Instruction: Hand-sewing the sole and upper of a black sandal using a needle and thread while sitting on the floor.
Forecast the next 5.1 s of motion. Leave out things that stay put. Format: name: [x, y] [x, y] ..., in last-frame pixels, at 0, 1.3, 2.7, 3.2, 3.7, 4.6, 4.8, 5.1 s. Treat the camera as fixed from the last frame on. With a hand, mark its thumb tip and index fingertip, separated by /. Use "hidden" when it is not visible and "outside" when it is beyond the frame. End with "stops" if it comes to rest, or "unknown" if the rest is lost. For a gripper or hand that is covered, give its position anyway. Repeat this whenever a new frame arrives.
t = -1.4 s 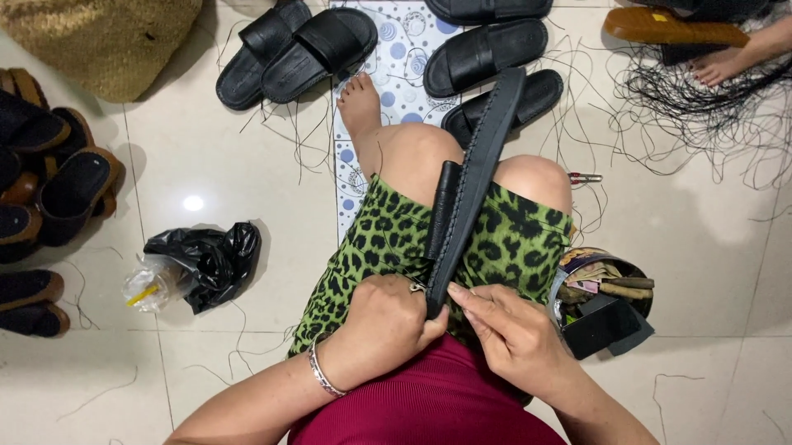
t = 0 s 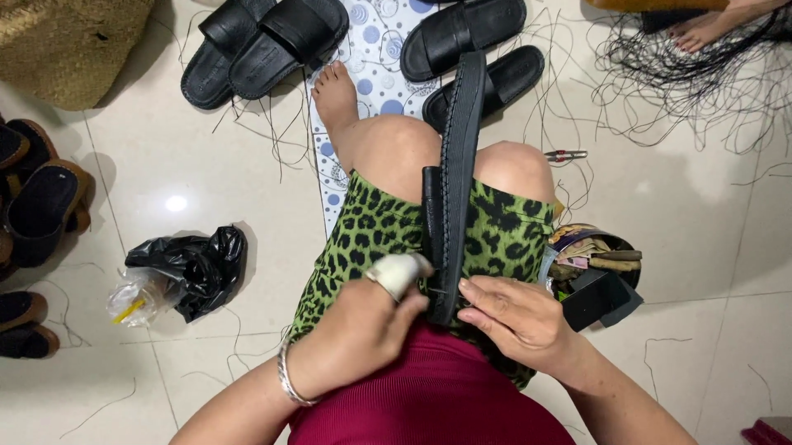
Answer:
black slide sandal: [455, 188] [443, 182] hidden hidden [203, 257] [400, 293] [396, 284] [421, 301]
red-handled thread snips: [566, 156] [566, 156] [566, 156] [558, 172] [615, 254] [544, 328] [534, 321] [552, 330]
metal sewing awl needle: [445, 292] [674, 351] hidden hidden [601, 227] [594, 269] [592, 283] [587, 309]
left hand: [420, 305]/[432, 280] [436, 322]/[414, 216] unknown
right hand: [463, 314]/[462, 286] [778, 314]/[789, 305] [575, 179]/[575, 177] [540, 204]/[546, 198] [593, 267]/[595, 267] [503, 292]/[525, 275] [508, 281]/[521, 273] [545, 295]/[549, 272]

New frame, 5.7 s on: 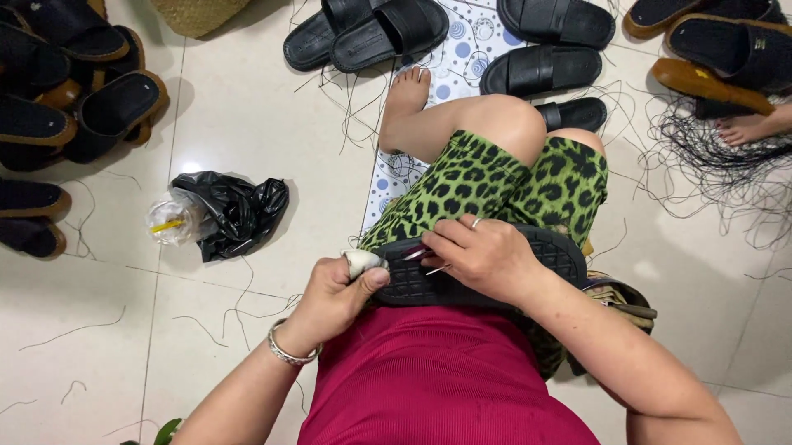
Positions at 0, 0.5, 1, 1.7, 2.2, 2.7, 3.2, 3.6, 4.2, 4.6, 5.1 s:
black slide sandal: [476, 266] [456, 268] [730, 304] [774, 390] stops
black slide sandal: [390, 33] [390, 33] [390, 33] [390, 33] [390, 33] [484, 48] outside [673, 170] [574, 228] [569, 244] [560, 247]
red-handled thread snips: [418, 253] [597, 236] [569, 252] [547, 265] [557, 292] hidden hidden hidden hidden hidden hidden
metal sewing awl needle: [439, 268] hidden hidden hidden hidden hidden outside outside [734, 267] [658, 290] [657, 291]
left hand: [386, 274]/[370, 299] [338, 240]/[324, 266] [271, 104]/[279, 121] [307, 199]/[291, 195] [395, 121]/[385, 112] [444, 53]/[441, 52] [619, 109]/outside [486, 224]/[491, 239] [471, 182]/[478, 155] [601, 239]/[638, 215] [602, 233]/[618, 216]
right hand: [428, 244]/[427, 234] [560, 246]/[574, 226] [744, 390]/[769, 397] [544, 272]/[547, 268] [557, 303]/[563, 303] [615, 250]/[618, 240] outside [716, 186]/[748, 135] [700, 262]/[737, 213] [638, 310]/[627, 264] [652, 306]/[633, 254]

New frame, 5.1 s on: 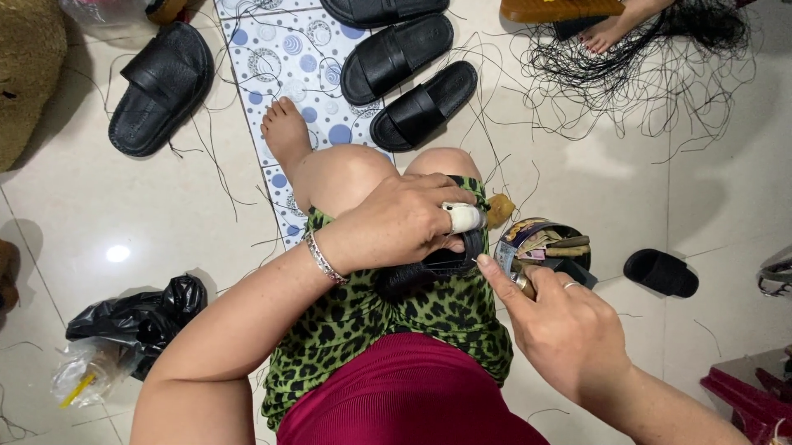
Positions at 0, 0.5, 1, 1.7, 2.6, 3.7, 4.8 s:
black slide sandal: [433, 260] [428, 261] [437, 223] [439, 228] [439, 224] [442, 226] [441, 217]
metal sewing awl needle: [520, 282] [493, 264] [473, 258] [550, 285] hidden [510, 268] [475, 298]
black sewing thread: hidden hidden hidden [501, 273] [470, 234] [475, 261] hidden
left hand: [456, 245]/[463, 223] [455, 243]/[446, 224] [443, 314]/[445, 300] [434, 252]/[443, 213] [427, 209]/[398, 247] [435, 241]/[412, 241] [441, 271]/[442, 241]
right hand: [522, 293]/[488, 255] [497, 269]/[475, 253] [485, 269]/[493, 251] [556, 306]/[537, 249] [585, 250]/[553, 259] [495, 266]/[488, 267] [459, 275]/[454, 261]

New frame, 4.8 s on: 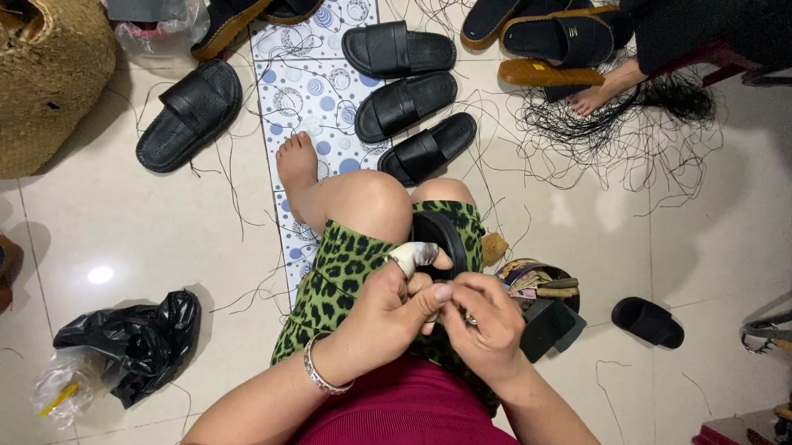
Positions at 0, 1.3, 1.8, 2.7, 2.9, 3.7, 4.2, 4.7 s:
black slide sandal: [439, 241] [425, 259] [425, 259] [425, 259] [425, 259] [448, 260] [435, 250] [436, 246]
metal sewing awl needle: [469, 318] hidden hidden [512, 298] [555, 272] [506, 288] [465, 277] hidden
black sewing thread: hidden [357, 233] [356, 225] [289, 237] [270, 240] hidden hidden hidden
left hand: [441, 288]/[442, 261] [250, 159]/[289, 181] [257, 164]/[293, 185] [459, 297]/[451, 248] [182, 211]/[196, 231] [451, 297]/[451, 227] [428, 301]/[430, 292] [441, 285]/[451, 258]
right hand: [454, 296]/[450, 282] [452, 312]/[454, 283] [502, 304]/[502, 274] [486, 286]/[483, 286] [538, 290]/[531, 236] [522, 306]/[479, 273] [480, 287]/[474, 263] [547, 322]/[501, 283]

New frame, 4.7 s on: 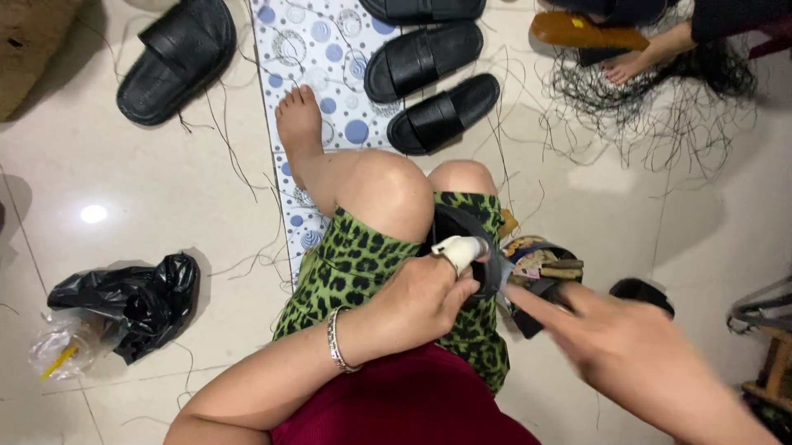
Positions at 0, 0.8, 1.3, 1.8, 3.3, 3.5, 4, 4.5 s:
metal sewing awl needle: hidden hidden hidden hidden [473, 279] [491, 284] [575, 314] [528, 320]
black sewing thread: hidden hidden hidden [440, 256] hidden hidden [510, 298] hidden
left hand: [469, 288]/[482, 259] [462, 314]/[463, 295] [406, 246]/[440, 239] [385, 208]/[396, 193] [475, 297]/[469, 238] [457, 328]/[467, 312] [452, 276]/[468, 246] [462, 293]/[468, 253]
right hand: [575, 329]/[530, 286] [511, 295]/[511, 287] [527, 291]/[521, 264] [570, 250]/[552, 298] [492, 287]/[494, 274] [505, 293]/[501, 267] [597, 340]/[552, 299] [504, 322]/[489, 310]

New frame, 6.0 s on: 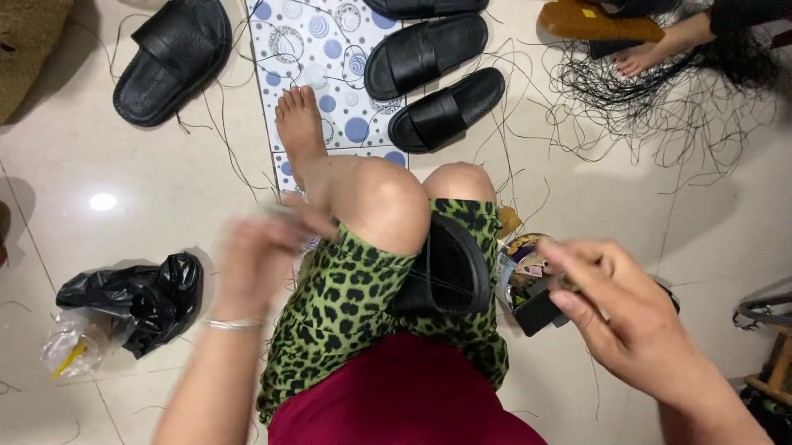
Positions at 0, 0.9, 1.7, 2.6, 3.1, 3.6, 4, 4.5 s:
black slide sandal: [445, 266] [466, 274] [454, 270] [458, 272] [458, 272] [458, 272] [458, 272] [473, 252]
metal sewing awl needle: [563, 283] [502, 299] [483, 297] [666, 253] [751, 233] [687, 250] [629, 266] [548, 287]
black sewing thread: [427, 278] hidden hidden hidden hidden [371, 263] [389, 272] [417, 287]
left hand: [293, 233]/[301, 244] [480, 321]/[474, 263] [449, 311]/[460, 285] [445, 309]/[427, 308] [395, 344]/[380, 356] [247, 174]/[292, 189] [423, 286]/[433, 275] [313, 278]/[330, 289]
right hand: [552, 304]/[539, 249] [535, 318]/[507, 290] [505, 304]/[502, 279] [508, 354]/[484, 338] [707, 223]/[710, 216] [533, 270]/[518, 308] [531, 305]/[546, 293] [512, 277]/[547, 216]

